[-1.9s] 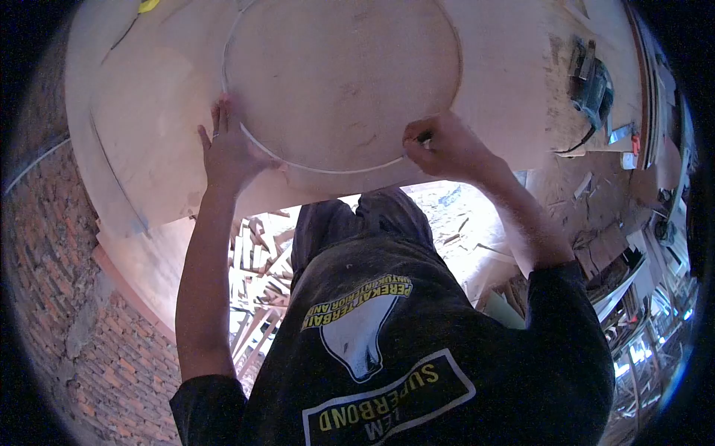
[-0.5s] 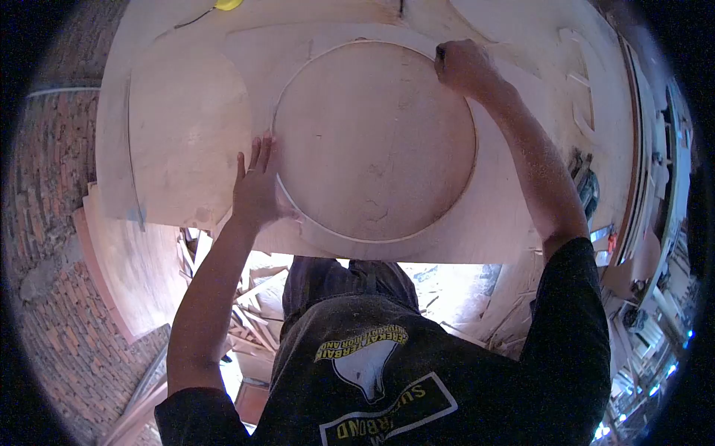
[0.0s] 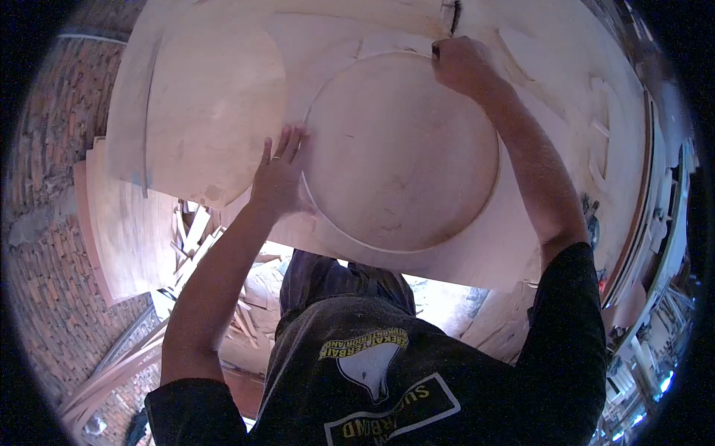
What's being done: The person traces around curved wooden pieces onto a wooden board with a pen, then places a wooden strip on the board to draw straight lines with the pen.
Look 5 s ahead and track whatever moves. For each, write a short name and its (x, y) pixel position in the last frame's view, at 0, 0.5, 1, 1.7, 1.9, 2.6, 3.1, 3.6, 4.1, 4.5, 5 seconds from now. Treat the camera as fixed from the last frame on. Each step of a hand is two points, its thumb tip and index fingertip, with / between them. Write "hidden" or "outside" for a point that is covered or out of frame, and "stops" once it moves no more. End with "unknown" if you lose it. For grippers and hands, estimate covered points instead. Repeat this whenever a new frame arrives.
plywood ring: (400, 152) (397, 150) (403, 149) (393, 152) (374, 151) (327, 144) (333, 147) (337, 147) (380, 146) (395, 167) (404, 171)
ballpoint pen with black cap: (436, 50) (404, 53) (348, 66) (409, 178) (358, 115) (261, 80) (263, 85) (274, 77) (380, 82) (446, 249) (399, 310)
left hand: (311, 215)/(305, 132) (312, 218)/(306, 131) (315, 217)/(312, 131) (310, 211)/(307, 136) (313, 204)/(309, 138) (306, 164)/(310, 136) (306, 168)/(311, 137) (308, 165)/(312, 136) (323, 189)/(317, 138) (311, 213)/(317, 137) (311, 209)/(324, 140)
right hand: (439, 59)/(442, 56) (415, 60)/(417, 56) (365, 72)/(365, 67) (402, 159)/(399, 171) (341, 106)/(339, 106) (266, 109)/(272, 106) (265, 112)/(274, 109) (269, 108)/(276, 106) (344, 99)/(350, 103) (416, 239)/(420, 236) (382, 294)/(389, 294)

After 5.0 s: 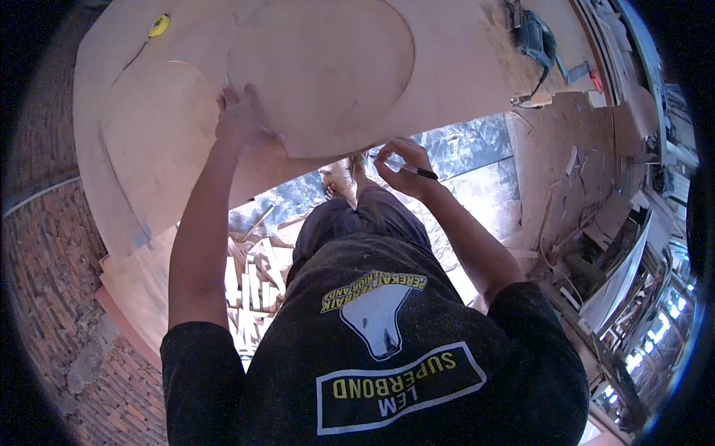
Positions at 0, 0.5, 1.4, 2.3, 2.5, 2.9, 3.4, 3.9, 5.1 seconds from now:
ballpoint pen with black cap: (407, 167) (394, 164) (391, 159) (443, 173) (451, 134) outside outside outside outside
right hand: (378, 162)/(384, 157) (370, 161)/(375, 154) (369, 160)/(372, 153) (413, 162)/(420, 160) (424, 124)/(430, 121) outside outside outside outside

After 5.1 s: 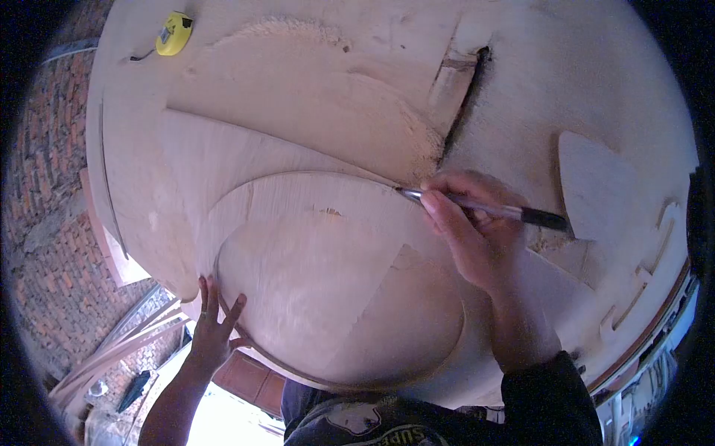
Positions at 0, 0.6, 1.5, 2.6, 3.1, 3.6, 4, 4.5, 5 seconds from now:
plywood ring: (338, 290) (344, 300) hidden (348, 309) (349, 306) (349, 304) (345, 306) (338, 301) (340, 301)
ballpoint pen with black cap: (480, 206) (546, 219) (458, 400) (454, 393) (456, 400) (454, 394) (459, 412) (380, 435) (353, 440)
right hand: (427, 197)/(426, 195) (505, 202)/(492, 193) (458, 398)/(460, 389) (456, 387)/(461, 380) (459, 391)/(464, 388) (457, 385)/(459, 381) (463, 404)/(469, 397) (382, 430)/(390, 427) (352, 437)/(352, 436)

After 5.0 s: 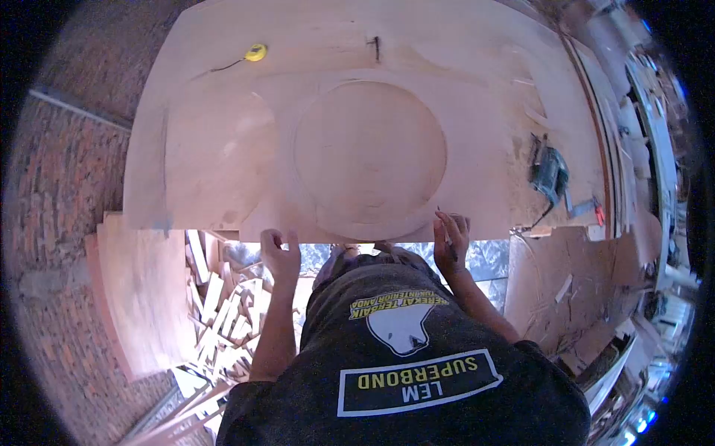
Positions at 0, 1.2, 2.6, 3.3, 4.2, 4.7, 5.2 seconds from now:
ballpoint pen with black cap: (446, 226) hidden (501, 181) (494, 178) (479, 167) stops
left hand: (291, 231)/(282, 238) (415, 271)/(399, 230) (266, 184)/(242, 182) (280, 190)/(256, 189) (299, 194)/(274, 197) (296, 198)/(271, 204) (294, 206)/(271, 210)
right hand: (442, 222)/(440, 216) (395, 248)/(387, 228) (491, 200)/(510, 180) (486, 187)/(496, 186) (475, 172)/(478, 174) stops

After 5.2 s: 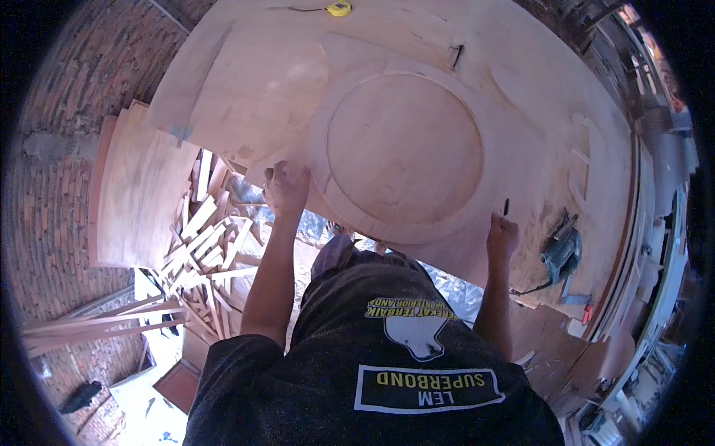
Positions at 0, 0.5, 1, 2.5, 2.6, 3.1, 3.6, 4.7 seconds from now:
plywood ring: (404, 151) (403, 150) (405, 148) (406, 151) (406, 152) (405, 152) (419, 159) (419, 159)
ballpoint pen with black cap: (505, 212) (474, 162) (370, 102) (399, 122) (399, 123) (397, 124) (384, 115) (355, 99)
left hand: (309, 169)/(286, 163) (318, 156)/(295, 144) (330, 151)/(307, 128) (328, 150)/(309, 132) (329, 150)/(309, 132) (329, 150)/(309, 131) (346, 166)/(323, 141) (348, 164)/(323, 139)
right hand: (493, 215)/(497, 220) (467, 143)/(452, 159) (351, 90)/(355, 98) (378, 112)/(382, 118) (378, 113)/(382, 119) (376, 114)/(380, 120) (361, 110)/(367, 111) (335, 101)/(341, 103)

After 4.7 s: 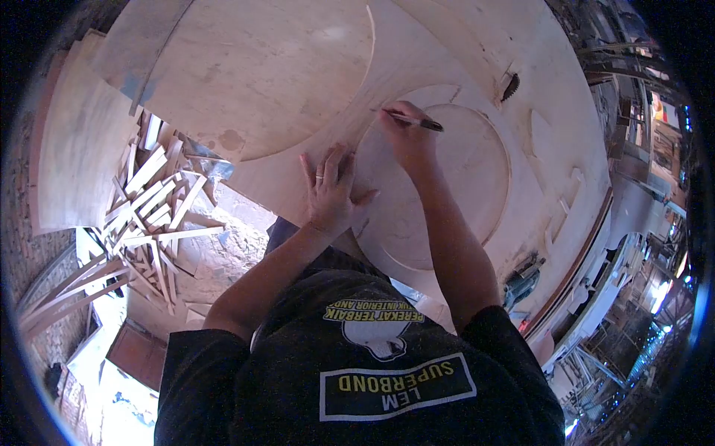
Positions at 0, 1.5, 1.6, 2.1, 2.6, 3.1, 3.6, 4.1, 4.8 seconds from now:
plywood ring: (432, 182) (448, 200) (450, 202) (452, 255) (468, 286) (530, 326) (566, 278) (573, 227) (569, 226)
ballpoint pen with black cap: (409, 119) (483, 266) (477, 256) (489, 299) (480, 344) (501, 369) (542, 318) (556, 265) (555, 261)
left hand: (373, 194)/(351, 156) (385, 182)/(359, 144) (382, 180)/(357, 144) (359, 217)/(357, 204) (384, 215)/(384, 206) (537, 282)/(534, 269) (460, 275)/(450, 264) (326, 311)/(320, 313) (363, 305)/(354, 307)
right hand: (383, 113)/(386, 114) (469, 263)/(480, 270) (463, 259)/(479, 266) (474, 303)/(473, 295) (462, 351)/(472, 336) (494, 367)/(496, 361) (542, 310)/(540, 309) (555, 255)/(551, 255) (550, 257)/(544, 259)

